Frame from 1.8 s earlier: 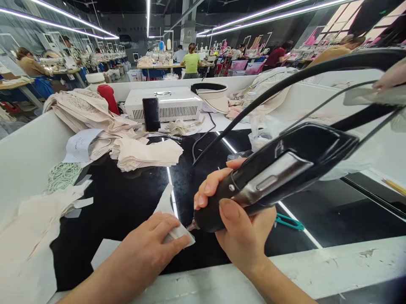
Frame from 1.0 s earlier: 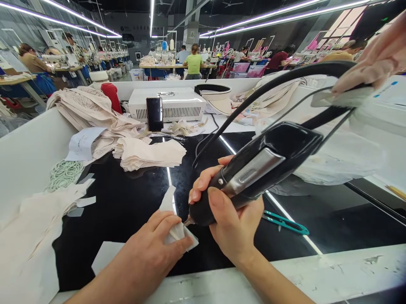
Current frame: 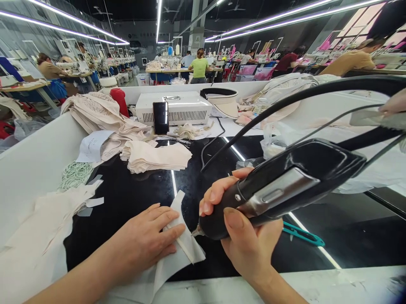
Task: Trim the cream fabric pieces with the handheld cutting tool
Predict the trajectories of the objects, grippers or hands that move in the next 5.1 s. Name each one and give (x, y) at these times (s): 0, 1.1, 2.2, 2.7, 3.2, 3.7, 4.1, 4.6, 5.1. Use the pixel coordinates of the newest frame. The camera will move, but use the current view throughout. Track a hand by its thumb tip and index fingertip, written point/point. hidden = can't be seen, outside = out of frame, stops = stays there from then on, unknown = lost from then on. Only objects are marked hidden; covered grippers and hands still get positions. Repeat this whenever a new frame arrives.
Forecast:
black handheld cutting tool: (279, 187) (289, 208) (295, 196) (274, 185) (260, 179) (248, 178) (247, 179) (242, 174) (228, 172)
cream fabric piece: (174, 251) (176, 265) (178, 268) (180, 267) (182, 268) (181, 267) (173, 268) (167, 269) (170, 263)
left hand: (174, 243)/(184, 229) (171, 263)/(180, 240) (175, 274)/(186, 243) (178, 273)/(187, 242) (179, 277)/(190, 245) (178, 269)/(186, 242) (172, 229)/(180, 233) (164, 234)/(176, 230) (164, 231)/(176, 229)
right hand: (224, 203)/(237, 177) (236, 227)/(244, 198) (232, 216)/(240, 183) (212, 200)/(224, 176) (206, 194)/(221, 173) (193, 189)/(213, 179) (191, 191)/(213, 180) (188, 185)/(210, 172) (184, 178)/(203, 164)

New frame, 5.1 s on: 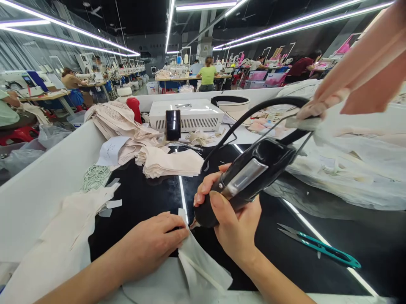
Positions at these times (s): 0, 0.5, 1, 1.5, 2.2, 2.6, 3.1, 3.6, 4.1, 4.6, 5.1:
black handheld cutting tool: (244, 182) (257, 172) (328, 163) stops
cream fabric piece: (187, 272) (190, 257) (224, 276) (186, 210) (171, 159) (170, 160) (177, 161) stops
cream fabric piece: (63, 236) (63, 236) (63, 236) (63, 236) (63, 236) (63, 236) (63, 236) (63, 236) (63, 236) outside hidden
left hand: (179, 238)/(191, 237) (180, 224)/(189, 226) (214, 232)/(223, 242) (152, 171)/(148, 170) (150, 144)/(148, 145) (152, 140)/(150, 138) (165, 163)/(166, 155) (146, 157)/(148, 148) (86, 203)/(83, 199) (83, 209)/(78, 210) (71, 206)/(72, 212)
right hand: (206, 186)/(223, 173) (234, 182)/(246, 166) (224, 204)/(203, 210) (189, 199)/(191, 201) (182, 150)/(183, 147) (182, 153)/(183, 149) (187, 155)/(188, 151) (189, 167)/(184, 166) (175, 188)/(173, 192) (168, 195)/(166, 201) (167, 199)/(166, 206)

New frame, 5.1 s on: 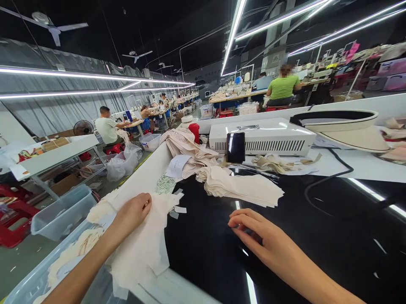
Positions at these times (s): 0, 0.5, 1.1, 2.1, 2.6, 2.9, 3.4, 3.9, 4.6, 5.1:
cream fabric piece: (143, 239) (158, 224) (191, 250) (218, 261) (220, 268) (226, 291) (239, 291) (219, 239) (241, 287) (225, 284)
left hand: (149, 203)/(149, 208) (155, 205)/(153, 210) (175, 212)/(171, 229) (224, 225)/(210, 243) (230, 226)/(216, 246) (248, 244)/(225, 264) (241, 267)/(232, 283) (186, 238)/(201, 246) (263, 286)/(280, 294) outside
right hand: (233, 225)/(231, 232) (209, 237)/(208, 248) (215, 241)/(210, 240) (244, 280)/(233, 269) outside/(235, 295) outside (264, 252)/(252, 251) (275, 243)/(267, 250) outside unknown

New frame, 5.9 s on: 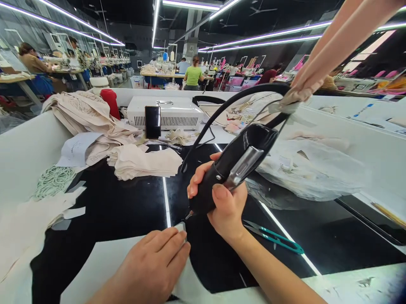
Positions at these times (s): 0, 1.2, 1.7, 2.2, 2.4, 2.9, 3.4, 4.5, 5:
cream fabric piece: (130, 262) (126, 261) (125, 261) (124, 262) (124, 262) (124, 262) (123, 262) (116, 256) (119, 244)
left hand: (180, 252)/(189, 245) (175, 254)/(186, 243) (176, 253)/(186, 242) (174, 253)/(185, 242) (173, 251)/(186, 242) (176, 253)/(184, 242) (178, 252)/(184, 242) (167, 237)/(175, 229) (176, 259)/(187, 250)
right hand: (212, 183)/(212, 161) (211, 193)/(210, 168) (211, 192)/(209, 166) (211, 190)/(212, 164) (209, 192)/(210, 166) (208, 191)/(209, 165) (203, 190)/(204, 167) (208, 201)/(216, 169) (267, 241)/(263, 203)

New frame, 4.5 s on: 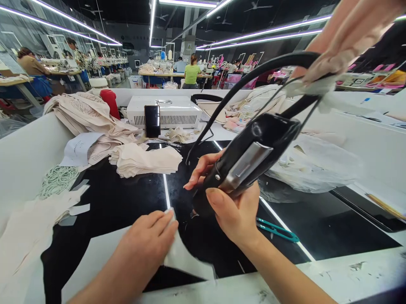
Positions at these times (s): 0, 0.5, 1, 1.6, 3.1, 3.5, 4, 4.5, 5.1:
black handheld cutting tool: (246, 165) (303, 194) (311, 211) (311, 206) (304, 208) (308, 208) (307, 209) (314, 210) (289, 197)
cream fabric piece: (121, 249) (123, 237) (127, 237) stops
left hand: (169, 231)/(176, 223) (178, 250)/(188, 242) (195, 265)/(193, 251) (192, 266)/(193, 251) (191, 264)/(192, 252) (181, 259)/(185, 246) (174, 242)/(183, 243) (171, 245)/(185, 245) (177, 246)/(185, 248)
right hand: (206, 190)/(213, 163) (258, 222)/(257, 192) (264, 241)/(258, 208) (261, 233)/(259, 195) (261, 234)/(253, 191) (253, 229)/(251, 204) (259, 235)/(255, 194) (260, 239)/(252, 196) (242, 220)/(245, 185)

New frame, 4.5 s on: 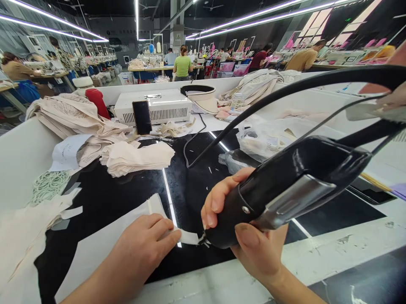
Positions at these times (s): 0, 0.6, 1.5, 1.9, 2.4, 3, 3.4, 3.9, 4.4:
black handheld cutting tool: (287, 190) (263, 179) (261, 182) (269, 186) (251, 187) (263, 187) (253, 164) (246, 158) (271, 159)
cream fabric piece: (119, 236) (121, 237) (119, 237) (120, 235) (119, 236) (118, 234) (159, 218) (166, 244) (154, 253)
left hand: (167, 238)/(180, 236) (172, 238)/(181, 239) (165, 240)/(178, 238) (168, 239)/(179, 239) (171, 239)/(181, 236) (167, 235)/(178, 234) (150, 229)/(162, 229) (164, 224)/(174, 226) (187, 213)/(194, 207)
right hand: (236, 223)/(233, 182) (218, 207)/(226, 172) (219, 208)/(227, 173) (216, 216)/(223, 178) (210, 213)/(216, 186) (215, 207)/(224, 179) (217, 173)/(231, 161) (214, 161)/(229, 157) (234, 163)/(253, 161)

